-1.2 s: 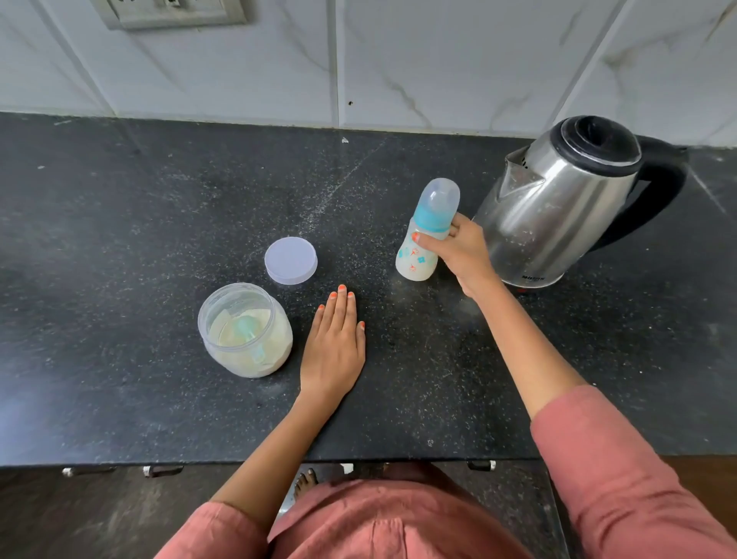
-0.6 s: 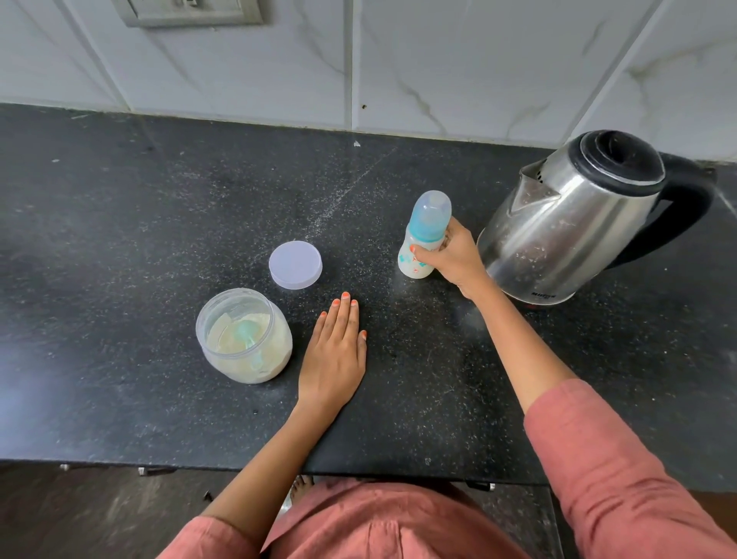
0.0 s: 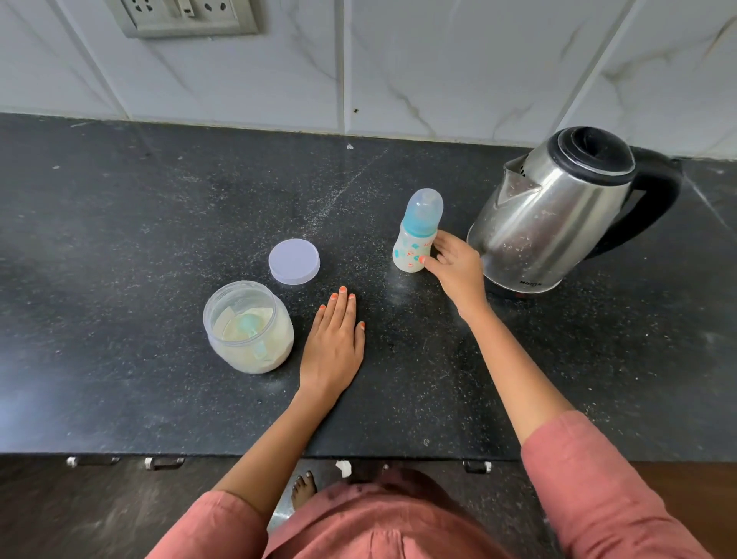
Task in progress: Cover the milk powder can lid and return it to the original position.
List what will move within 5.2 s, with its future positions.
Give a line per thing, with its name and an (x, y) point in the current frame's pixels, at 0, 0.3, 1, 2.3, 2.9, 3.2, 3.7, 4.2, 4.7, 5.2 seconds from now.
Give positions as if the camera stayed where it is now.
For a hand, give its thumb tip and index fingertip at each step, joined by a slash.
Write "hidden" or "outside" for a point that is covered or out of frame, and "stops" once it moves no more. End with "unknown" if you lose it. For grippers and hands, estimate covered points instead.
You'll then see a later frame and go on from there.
round lavender lid: (294, 260) (294, 260) (291, 259) (259, 292) (250, 308) (248, 309) (252, 307) (251, 311) stops
left hand: (360, 319)/(348, 291) (355, 320)/(350, 289) (260, 312)/(228, 259) (261, 351)/(231, 288) (267, 349)/(238, 291) (259, 352)/(232, 289) stops
right hand: (422, 260)/(432, 232) (408, 283)/(411, 268) (294, 274)/(304, 248) (224, 327)/(232, 275) (209, 342)/(232, 279) (238, 335)/(244, 272) (203, 338)/(220, 275) (233, 336)/(195, 294) (239, 341)/(185, 292) (219, 351)/(195, 279)

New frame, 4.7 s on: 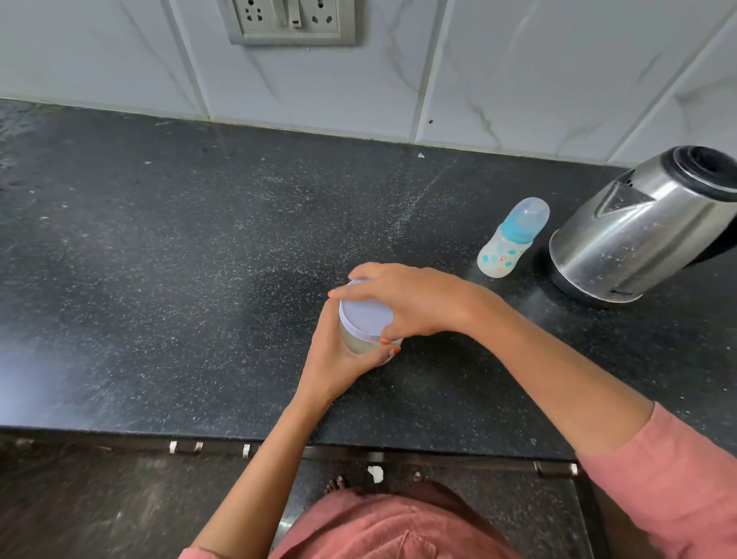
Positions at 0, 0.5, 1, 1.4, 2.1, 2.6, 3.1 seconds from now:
round lavender lid: (372, 309) (373, 309) (373, 308) (373, 307) (373, 305) (386, 226) (393, 205)
clear milk powder jar: (371, 326) (372, 327) (371, 327) (371, 327) (373, 323) (386, 245) (392, 223)
left hand: (398, 347)/(366, 288) (401, 346)/(364, 285) (398, 345)/(370, 288) (399, 346)/(366, 286) (377, 361)/(352, 293) (387, 281)/(368, 228) (388, 254)/(375, 206)
right hand: (379, 334)/(326, 286) (363, 343)/(333, 273) (363, 330)/(333, 282) (354, 330)/(335, 282) (368, 367)/(387, 288) (384, 284)/(398, 223) (391, 255)/(409, 203)

